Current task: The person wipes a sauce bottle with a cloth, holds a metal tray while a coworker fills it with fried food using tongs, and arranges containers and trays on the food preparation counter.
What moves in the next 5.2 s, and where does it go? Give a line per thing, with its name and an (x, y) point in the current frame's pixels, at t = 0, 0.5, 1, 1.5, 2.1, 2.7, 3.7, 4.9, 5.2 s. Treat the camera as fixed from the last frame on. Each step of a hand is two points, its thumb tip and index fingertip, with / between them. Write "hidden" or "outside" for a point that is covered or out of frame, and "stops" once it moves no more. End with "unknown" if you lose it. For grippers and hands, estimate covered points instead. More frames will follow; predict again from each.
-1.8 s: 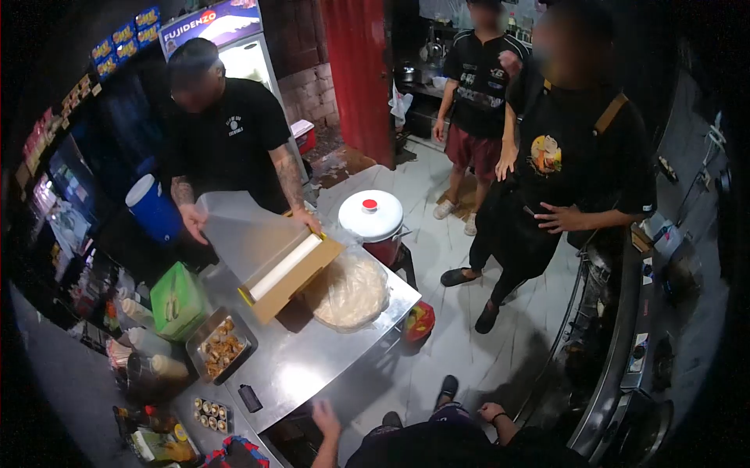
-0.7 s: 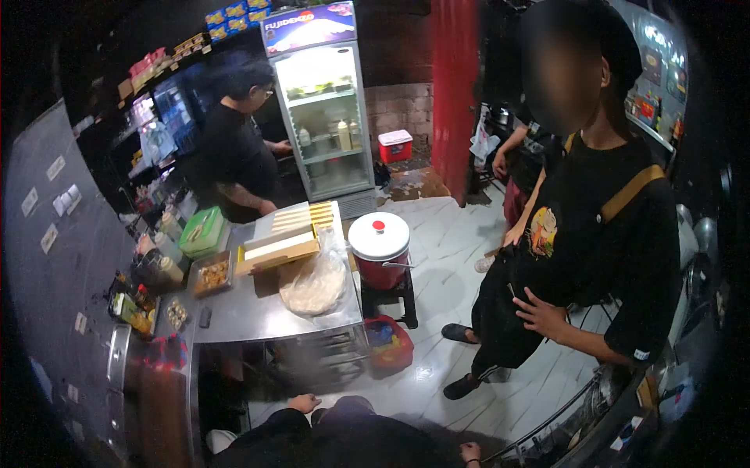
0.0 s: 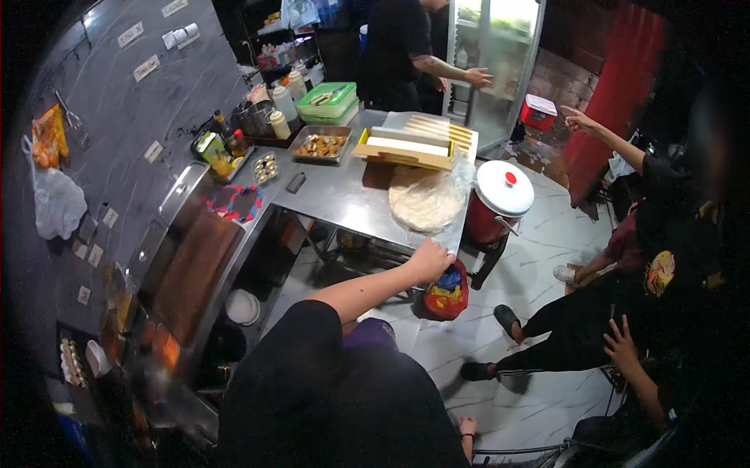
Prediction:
left hand: (441, 264)/(445, 255) (417, 311)/(414, 311) (290, 353)/(289, 352) (243, 353)/(248, 353) (244, 317)/(248, 320) (241, 352)/(244, 354) (231, 348)/(233, 346) (233, 359)/(236, 360) (234, 354)/(238, 354)
right hand: (461, 413)/(461, 414) (387, 298)/(385, 282) (412, 358)/(414, 351) (357, 347)/(358, 345) (364, 382)/(369, 380) (359, 381)/(363, 380) (357, 377)/(361, 376) (364, 386)/(366, 383) (363, 384)/(364, 379)

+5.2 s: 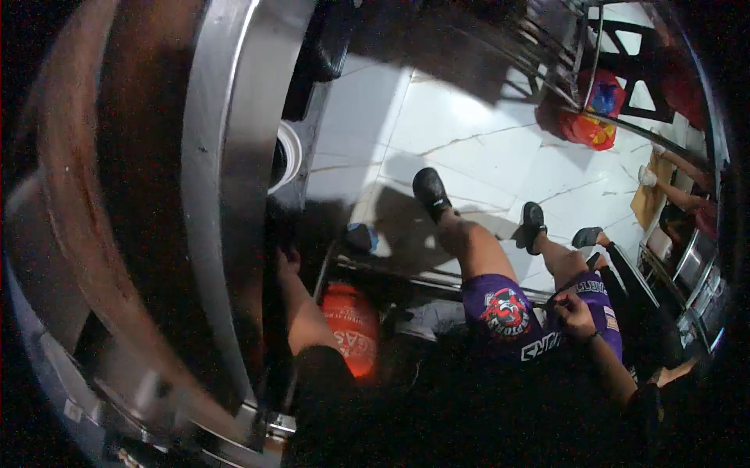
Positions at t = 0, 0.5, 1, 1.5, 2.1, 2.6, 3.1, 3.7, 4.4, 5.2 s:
left hand: (270, 241)/(277, 235) (277, 261)/(283, 257) (388, 303)/(390, 316) unknown
right hand: (557, 306)/(557, 297) (551, 305)/(551, 299) (587, 276)/(584, 263) unknown

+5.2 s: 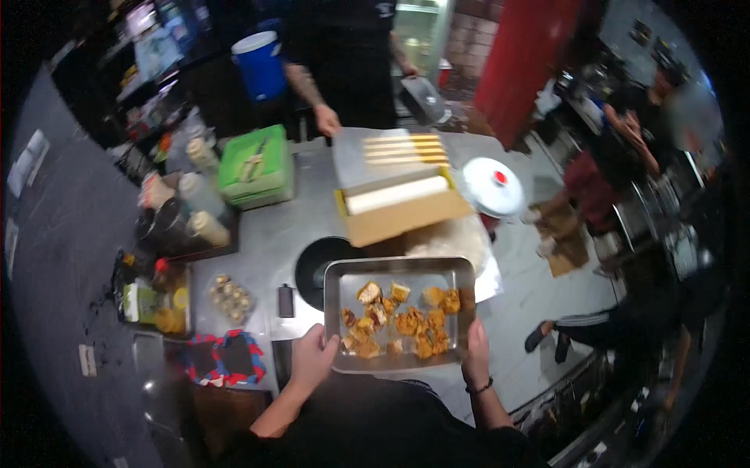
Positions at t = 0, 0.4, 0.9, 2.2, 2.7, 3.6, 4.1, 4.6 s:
metal tray of fried food: (400, 314) (528, 369) (571, 355) (628, 423) (631, 427) (639, 425) stops
left hand: (336, 334)/(324, 340) (480, 377)/(469, 377) (545, 343)/(537, 342) (604, 389)/(600, 385) (605, 396)/(601, 391) (606, 396)/(603, 391) (602, 396)/(599, 391) (597, 394)/(594, 388)
right hand: (470, 326)/(470, 309) (569, 389)/(562, 377) (592, 383)/(587, 373) (612, 456)/(608, 455) (615, 458)/(609, 457) (621, 455)/(616, 453) stops

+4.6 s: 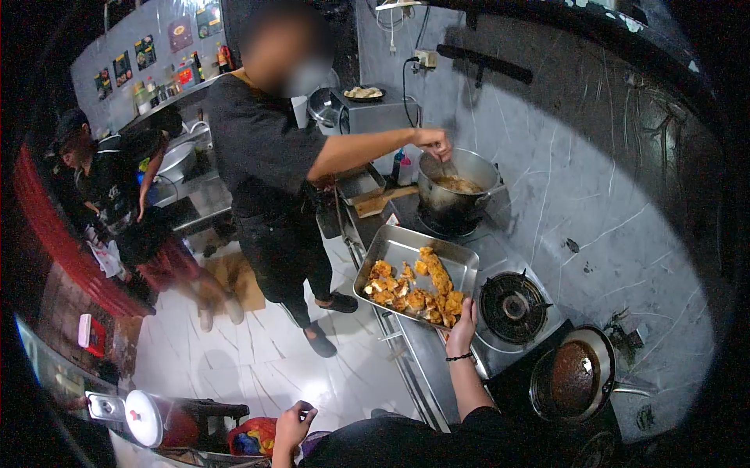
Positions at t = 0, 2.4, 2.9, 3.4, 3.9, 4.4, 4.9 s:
metal tray of fried food: (417, 276) hidden (414, 263) (393, 237) (368, 244) hidden hidden

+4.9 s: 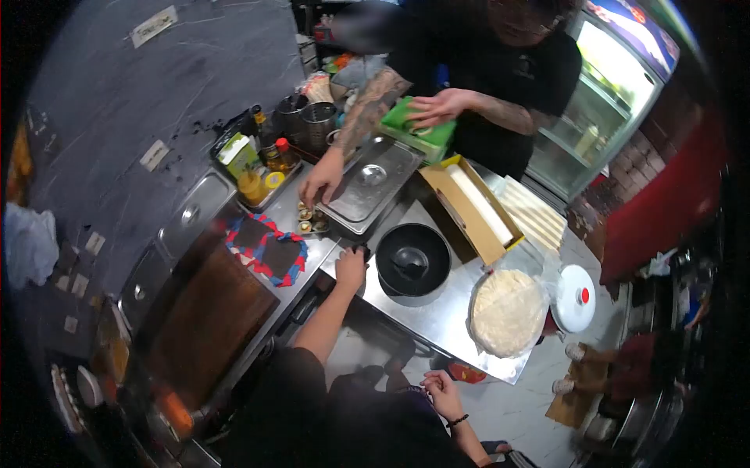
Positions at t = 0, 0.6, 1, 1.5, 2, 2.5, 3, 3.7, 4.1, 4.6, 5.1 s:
small dark rectangular device: (362, 253) (221, 224) (277, 230) hidden hidden hidden hidden hidden hidden hidden hidden
clear tray of sushi rolls: (311, 218) (311, 218) (311, 218) (311, 218) (311, 218) (311, 218) (311, 218) (311, 218) (311, 218) (306, 218) (262, 226)
left hand: (366, 264)/(358, 249) (233, 226)/(216, 223) (284, 231)/(282, 228) (311, 296)/(306, 294) (326, 318)/(331, 311) (318, 342)/(325, 339) (308, 344)/(311, 345) (313, 368)/(315, 366) (314, 275)/(317, 281) (306, 238)/(306, 240) (255, 258)/(256, 259)
right hand: (428, 381)/(427, 376) (430, 324)/(429, 317) (400, 322)/(402, 317) (406, 343)/(407, 340) (435, 389)/(435, 388) (437, 375)/(438, 374) (441, 369)/(441, 367) (439, 371)/(440, 368) (435, 373)/(436, 370) (389, 244)/(389, 237) (378, 206)/(385, 210)

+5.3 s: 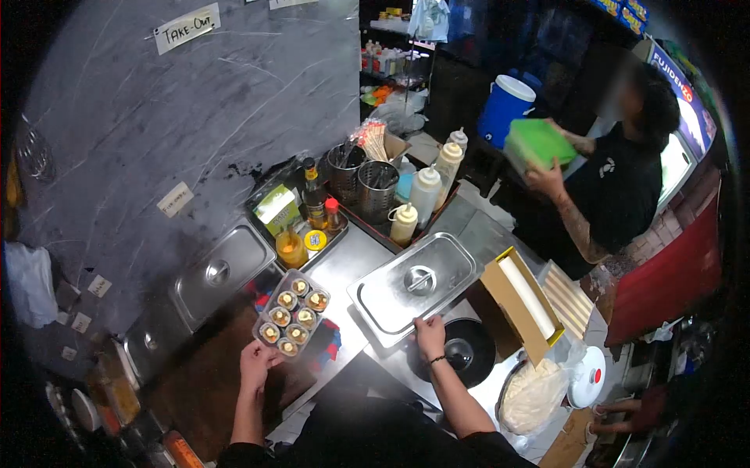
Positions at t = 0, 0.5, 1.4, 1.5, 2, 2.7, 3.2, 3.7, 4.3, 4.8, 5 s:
clear tray of sushi rolls: (292, 316) (271, 306) (338, 328) (360, 336) (408, 337) stops
steel pan of yellow rice: (415, 289) (351, 277) (338, 255) (338, 255) (338, 255) (339, 255) (361, 285) (426, 272) (446, 242) (455, 226) (452, 226)
steel pan lid: (417, 283) (351, 274) (338, 251) (338, 251) (338, 251) (302, 232) (274, 260) (287, 261) (342, 291) (346, 283) (343, 276)
left hand: (271, 346)/(271, 348) (247, 340)/(245, 343) (300, 348)/(297, 351) (325, 350)/(322, 355) (370, 333)/(366, 333) (303, 239)/(304, 233) (257, 268)/(263, 259) (260, 265)/(270, 260) (343, 285)/(338, 286) (352, 284)/(345, 281) (349, 281)/(343, 278)
right hand: (416, 315)/(424, 320) (356, 308)/(365, 308) (387, 334)/(393, 328) (414, 356)/(420, 349) (424, 388)/(428, 384) (344, 285)/(345, 292) (358, 319)/(358, 323) (427, 299)/(425, 305) (456, 281)/(452, 283) (459, 267)/(458, 266) (459, 288)/(459, 286)

